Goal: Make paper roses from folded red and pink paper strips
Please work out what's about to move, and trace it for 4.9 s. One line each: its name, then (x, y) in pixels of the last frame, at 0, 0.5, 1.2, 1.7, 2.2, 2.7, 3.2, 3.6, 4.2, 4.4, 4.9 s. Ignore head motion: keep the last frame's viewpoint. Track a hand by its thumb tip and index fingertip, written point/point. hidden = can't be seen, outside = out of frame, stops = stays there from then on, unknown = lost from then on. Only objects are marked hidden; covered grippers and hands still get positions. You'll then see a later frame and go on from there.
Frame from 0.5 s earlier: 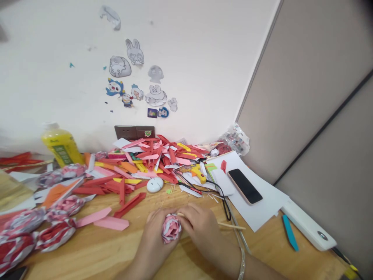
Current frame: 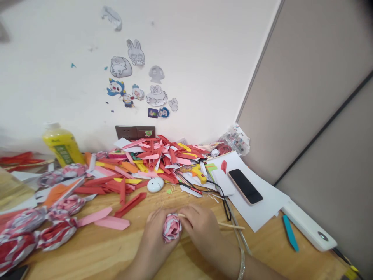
pink and white paper rose: (172, 228) (172, 228) (172, 228) (172, 228) (173, 228) (172, 227) (169, 224) (168, 219) (177, 222) (176, 224) (174, 225)
thin wooden stick: (217, 223) (216, 222) (216, 222) (215, 220) (215, 221) (215, 218) (215, 218) (217, 221) (211, 214) stops
left hand: (177, 226)/(178, 215) (177, 225)/(178, 215) (175, 227)/(178, 215) (177, 226)/(179, 217) (176, 226)/(178, 216) (177, 226)/(178, 215) (177, 221)/(173, 210) (177, 221)/(169, 205) (183, 233)/(179, 209) (183, 232)/(178, 212) (181, 229)/(177, 212)
right hand: (180, 213)/(179, 221) (179, 216)/(177, 220) (179, 216)/(179, 220) (177, 219)/(177, 220) (179, 218)/(177, 219) (179, 216)/(178, 220) (179, 215)/(178, 211) (181, 212)/(180, 217) (185, 208)/(183, 205) (183, 208)/(181, 201) (183, 210)/(185, 206)

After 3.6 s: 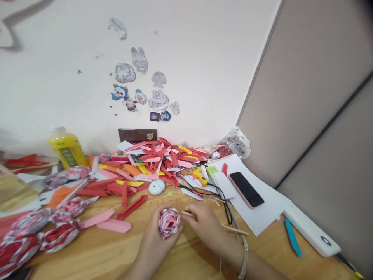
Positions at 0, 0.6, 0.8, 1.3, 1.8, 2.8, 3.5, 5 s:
pink and white paper rose: (169, 222) (178, 225) (177, 227) (176, 228) (178, 230) (177, 232) (177, 231) (175, 226)
thin wooden stick: (218, 225) (212, 217) (211, 217) (211, 218) (212, 218) (211, 221) (217, 222) (219, 228)
left hand: (178, 224)/(171, 208) (184, 236)/(180, 212) (185, 235)/(180, 215) (182, 232)/(179, 215) (183, 239)/(177, 209) (182, 237)/(184, 215) (182, 235)/(185, 217) (184, 232)/(183, 215)
right hand: (183, 216)/(182, 220) (186, 211)/(184, 208) (185, 212)/(183, 204) (184, 213)/(186, 210) (186, 213)/(187, 210) (187, 219)/(190, 215) (185, 218)/(188, 220) (187, 219)/(181, 220)

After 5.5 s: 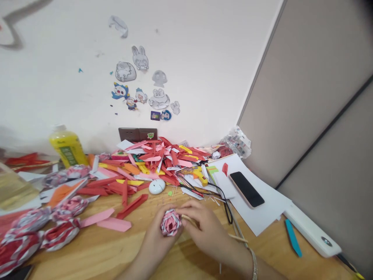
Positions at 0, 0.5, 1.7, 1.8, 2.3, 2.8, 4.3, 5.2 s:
pink and white paper rose: (171, 222) (172, 225) (174, 226) (174, 227) stops
thin wooden stick: (216, 230) (217, 220) (224, 228) (224, 226) (226, 233) (220, 224) (220, 222) (219, 221)
left hand: (182, 225)/(176, 210) (183, 225)/(176, 213) (185, 228)/(181, 214) stops
right hand: (183, 224)/(170, 216) (188, 213)/(184, 205) (184, 217)/(182, 220) stops

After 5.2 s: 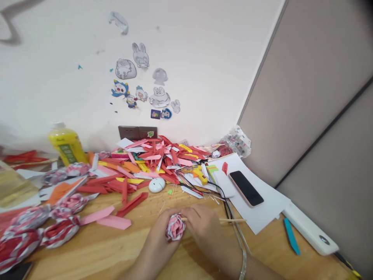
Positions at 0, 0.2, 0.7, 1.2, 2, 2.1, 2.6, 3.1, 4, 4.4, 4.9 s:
pink and white paper rose: (175, 227) (176, 227) (176, 226) (172, 223) (176, 218) (177, 218) (176, 223) (176, 228) (176, 227) (172, 221) (171, 221)
left hand: (180, 229)/(182, 215) (180, 228)/(182, 213) (180, 228)/(183, 213) (183, 223)/(178, 211) (184, 229)/(180, 205) (184, 229)/(181, 206) (183, 230)/(179, 209) (182, 227)/(184, 217) (182, 227)/(182, 216) (183, 223)/(177, 210) (184, 224)/(178, 211)
right hand: (185, 215)/(183, 218) (185, 215)/(182, 217) (186, 215)/(186, 217) (184, 217)/(190, 227) (187, 214)/(187, 215) (187, 211)/(187, 213) (185, 213)/(184, 218) (186, 216)/(185, 217) (185, 216)/(184, 220) (187, 214)/(184, 222) (184, 222)/(181, 220)

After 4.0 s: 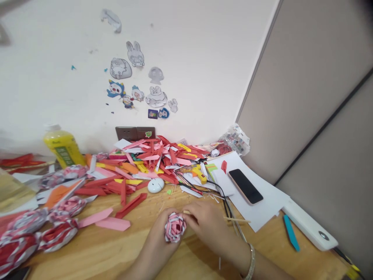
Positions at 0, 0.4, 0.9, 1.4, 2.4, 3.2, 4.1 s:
pink and white paper rose: (175, 227) (171, 221) (170, 222) (174, 219) (174, 225) stops
left hand: (181, 227)/(181, 216) (182, 223)/(176, 210) (183, 224)/(176, 211) (181, 226)/(177, 209) (182, 231)/(177, 210) (179, 228)/(182, 216) (177, 230)/(180, 212)

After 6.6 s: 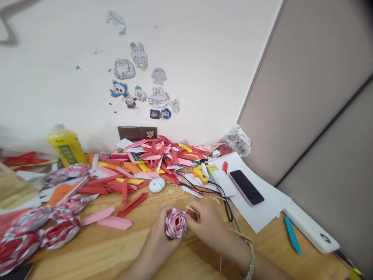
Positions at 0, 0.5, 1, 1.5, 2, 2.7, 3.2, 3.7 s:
left hand: (183, 227)/(177, 212) (182, 228)/(177, 215) (183, 233)/(184, 215) (183, 228)/(179, 213) (183, 226)/(179, 213) (180, 230)/(184, 217) stops
right hand: (189, 216)/(190, 221) (187, 217)/(193, 222) (188, 217)/(192, 223) (185, 217)/(192, 222) (184, 216)/(192, 221) (186, 217)/(185, 222) (186, 217)/(188, 222) (184, 219)/(186, 229)

